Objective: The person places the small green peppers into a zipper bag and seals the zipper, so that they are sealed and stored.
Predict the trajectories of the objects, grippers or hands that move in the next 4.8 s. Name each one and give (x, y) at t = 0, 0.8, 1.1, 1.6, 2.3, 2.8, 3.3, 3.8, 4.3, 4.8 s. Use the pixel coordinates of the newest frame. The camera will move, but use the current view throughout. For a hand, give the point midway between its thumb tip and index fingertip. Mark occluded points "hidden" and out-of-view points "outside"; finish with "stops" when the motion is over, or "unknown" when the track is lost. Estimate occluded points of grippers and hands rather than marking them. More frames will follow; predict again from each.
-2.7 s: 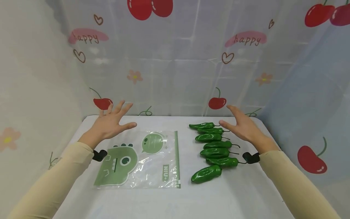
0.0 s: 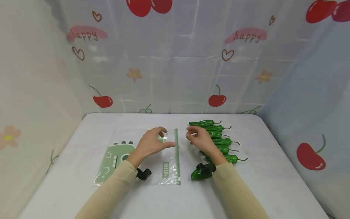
left hand: (172, 138) (178, 143) (178, 142) (179, 144) (179, 145) (177, 143) (175, 143) (176, 148) (172, 146) (170, 141)
right hand: (188, 132) (183, 141) (182, 142) (181, 144) (180, 144) (180, 145) stops

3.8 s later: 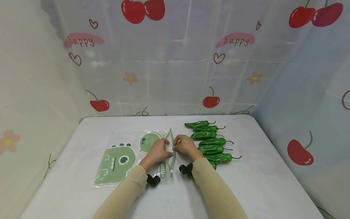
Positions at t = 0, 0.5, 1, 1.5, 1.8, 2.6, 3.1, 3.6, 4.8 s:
left hand: (172, 149) (169, 147) (167, 142) (170, 144) stops
right hand: (176, 147) (175, 147) (175, 147) (175, 147) (175, 147) (174, 146) (173, 142) (179, 141) (201, 149)

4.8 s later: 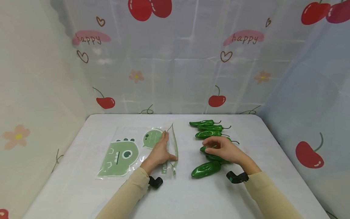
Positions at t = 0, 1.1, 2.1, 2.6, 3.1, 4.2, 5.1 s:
green pepper: (206, 169) (206, 169) (210, 173) (207, 170) (204, 159) (194, 145) (183, 139)
right hand: (206, 148) (218, 161) (215, 171) (214, 168) (211, 156) (197, 143) (190, 138)

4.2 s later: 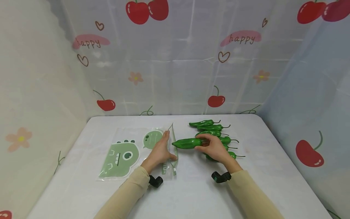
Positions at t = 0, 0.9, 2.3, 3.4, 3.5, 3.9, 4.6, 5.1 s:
green pepper: (188, 144) (182, 139) (175, 138) (170, 136) (169, 136) (165, 136) (160, 137) (159, 136)
right hand: (196, 143) (190, 138) (182, 136) (181, 132) (181, 131) (180, 130) (176, 130) (175, 130)

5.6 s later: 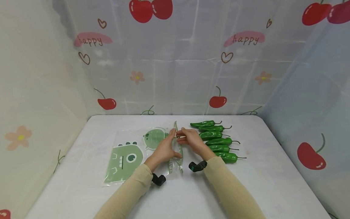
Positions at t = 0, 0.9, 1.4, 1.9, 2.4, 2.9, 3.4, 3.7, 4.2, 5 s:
right hand: (181, 131) (191, 135) (200, 141) (205, 144) (213, 146) (221, 148) (227, 150) (228, 152) (229, 156) (231, 161)

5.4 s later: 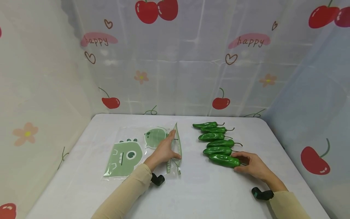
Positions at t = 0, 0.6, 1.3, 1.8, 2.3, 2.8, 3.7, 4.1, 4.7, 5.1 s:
green pepper: (225, 160) (223, 160) (216, 153) (206, 147) (198, 142) (190, 139) (183, 136) (181, 136) (177, 136) (175, 136)
right hand: (233, 163) (231, 162) (226, 152) (216, 145) (207, 141) (200, 138) (191, 136) (188, 136) (183, 135) (181, 134)

